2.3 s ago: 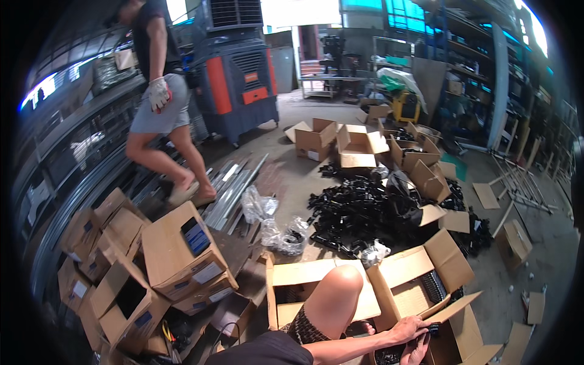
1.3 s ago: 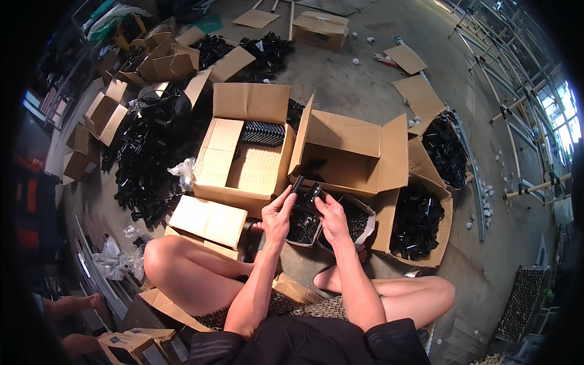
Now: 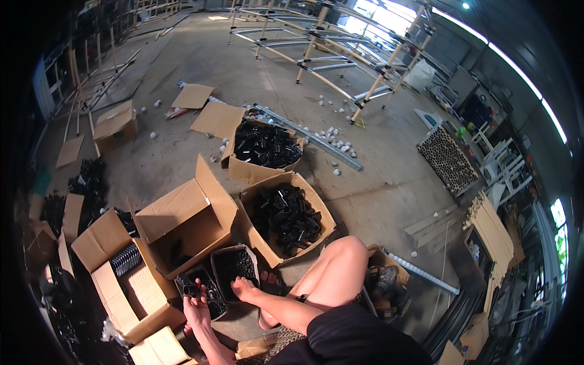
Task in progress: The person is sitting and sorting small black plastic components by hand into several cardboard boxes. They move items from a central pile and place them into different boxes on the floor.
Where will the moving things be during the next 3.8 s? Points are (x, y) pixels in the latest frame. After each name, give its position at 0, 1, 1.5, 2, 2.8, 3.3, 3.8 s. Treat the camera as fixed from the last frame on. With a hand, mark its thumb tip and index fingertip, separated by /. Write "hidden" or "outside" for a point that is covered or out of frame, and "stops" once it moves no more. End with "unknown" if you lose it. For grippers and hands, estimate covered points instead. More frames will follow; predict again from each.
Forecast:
left hand: (184, 290)/(189, 282) (192, 298)/(195, 294) (187, 295)/(183, 292) stops
right hand: (234, 283)/(236, 284) (228, 285)/(226, 287) (202, 274)/(201, 273) (197, 285)/(194, 280) (197, 284)/(195, 282) (196, 285)/(195, 284) (192, 282)/(199, 283)

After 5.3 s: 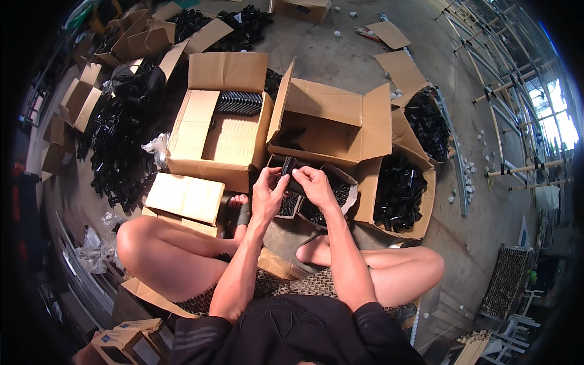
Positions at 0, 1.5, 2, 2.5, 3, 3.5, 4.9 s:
black pipe clamp half: (287, 168) hidden (288, 171) (289, 176) (293, 170) (277, 157) (283, 176)
black pipe clamp half: (290, 170) hidden (292, 170) (292, 177) (297, 171) (282, 159) (285, 179)
left hand: (287, 176)/(283, 171) (283, 175)/(282, 178) (280, 176)/(277, 171) (287, 184)/(283, 170) (287, 179)/(284, 166) (272, 168)/(269, 159) (274, 174)/(275, 173)
right hand: (295, 171)/(297, 176) (299, 190)/(299, 184) (294, 166)/(293, 163) (294, 171)/(292, 168) (303, 161)/(302, 164) (284, 171)/(279, 160) (304, 172)/(301, 171)

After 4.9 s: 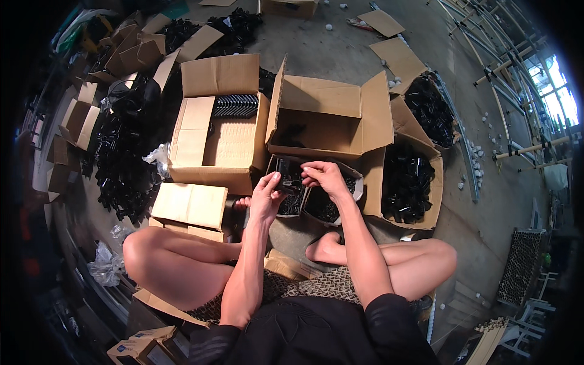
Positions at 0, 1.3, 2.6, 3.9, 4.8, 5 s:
black pipe clamp half: (285, 175) (290, 165) (290, 162) (284, 159) stops
black pipe clamp half: (287, 178) (293, 167) (293, 164) (286, 161) stops
left hand: (275, 174)/(277, 173) (283, 170)/(285, 166) stops
right hand: (306, 170)/(303, 169) (299, 167)/(299, 161) (298, 169)/(301, 165) (297, 167)/(296, 162) stops

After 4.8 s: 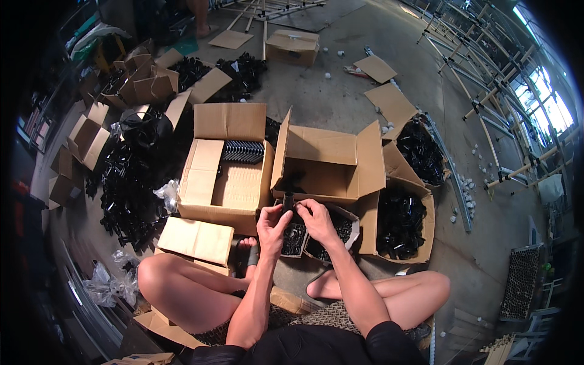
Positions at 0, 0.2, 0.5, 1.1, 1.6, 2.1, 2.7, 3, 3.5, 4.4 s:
black pipe clamp half: (288, 203) (288, 201) (290, 199) (292, 195) (290, 198) (290, 194) (325, 172) (379, 182) hidden hidden
black pipe clamp half: (290, 204) (290, 203) (292, 199) (294, 196) (292, 198) (292, 195) (326, 175) (380, 184) hidden hidden
left hand: (289, 214)/(283, 208) (291, 212)/(285, 206) (291, 208)/(285, 204) (292, 207)/(285, 202) (290, 209)/(284, 203) (292, 205)/(284, 199) (332, 172)/(324, 160) (259, 215)/(258, 211) (256, 267)/(261, 271) (203, 194)/(201, 191)
right hand: (298, 206)/(299, 206) (299, 208)/(301, 204) (299, 203)/(300, 201) (302, 206)/(302, 202) (297, 207)/(297, 201) (297, 202)/(294, 200) (334, 188)/(322, 178) (373, 186)/(366, 187) (355, 208)/(354, 209) (303, 198)/(305, 196)

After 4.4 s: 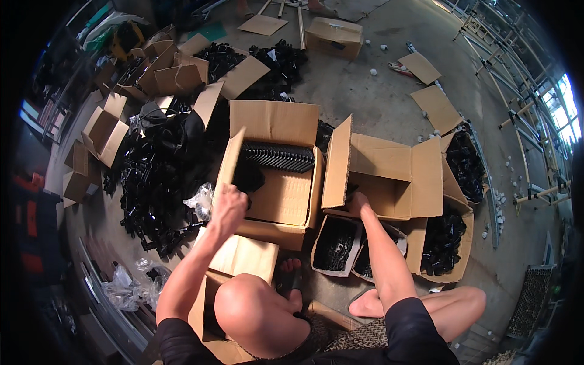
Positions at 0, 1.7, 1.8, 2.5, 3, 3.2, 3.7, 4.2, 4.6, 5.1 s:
black two-piece pipe joint: hidden (358, 199) (366, 198) (325, 232) (333, 221) (335, 222) (344, 226) (353, 231) (357, 229) (360, 231)
left hand: (241, 205)/(238, 200) (349, 188)/(340, 187) (355, 190)/(347, 190) (325, 227)/(322, 228) (338, 228)/(324, 218) (341, 231)/(327, 220) (349, 236)/(336, 224) (353, 245)/(347, 226) (350, 239)/(350, 226) (353, 241)/(353, 229)
right hand: (346, 207)/(348, 204) (358, 210)/(361, 198) (363, 210)/(366, 200) (349, 236)/(347, 233) (333, 247)/(333, 248) (349, 234)/(349, 230) (355, 225)/(358, 217) (363, 235)/(354, 226) stops

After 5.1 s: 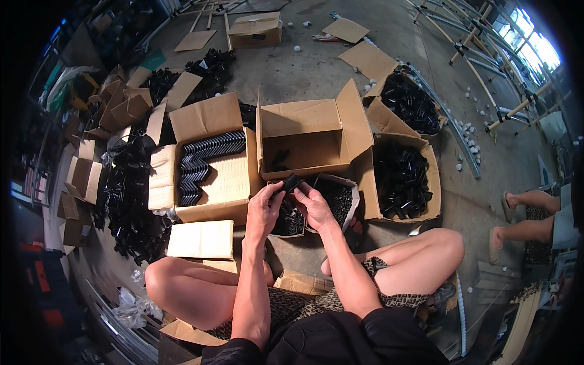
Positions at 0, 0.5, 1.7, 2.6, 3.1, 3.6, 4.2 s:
black two-piece pipe joint: (290, 184) (291, 192) (296, 188) (294, 182) (294, 181) (293, 183) (272, 181)
left hand: (284, 194)/(281, 184) (283, 190)/(283, 189) (293, 189)/(289, 189) (292, 189)/(288, 186) (294, 189)/(290, 187) (291, 188)/(287, 187) (273, 186)/(269, 186)
right hand: (297, 189)/(291, 182) (317, 195)/(317, 191) (303, 191)/(303, 186) (301, 186)/(304, 192) (302, 191)/(305, 188) (301, 191)/(305, 191) (297, 193)/(294, 194)

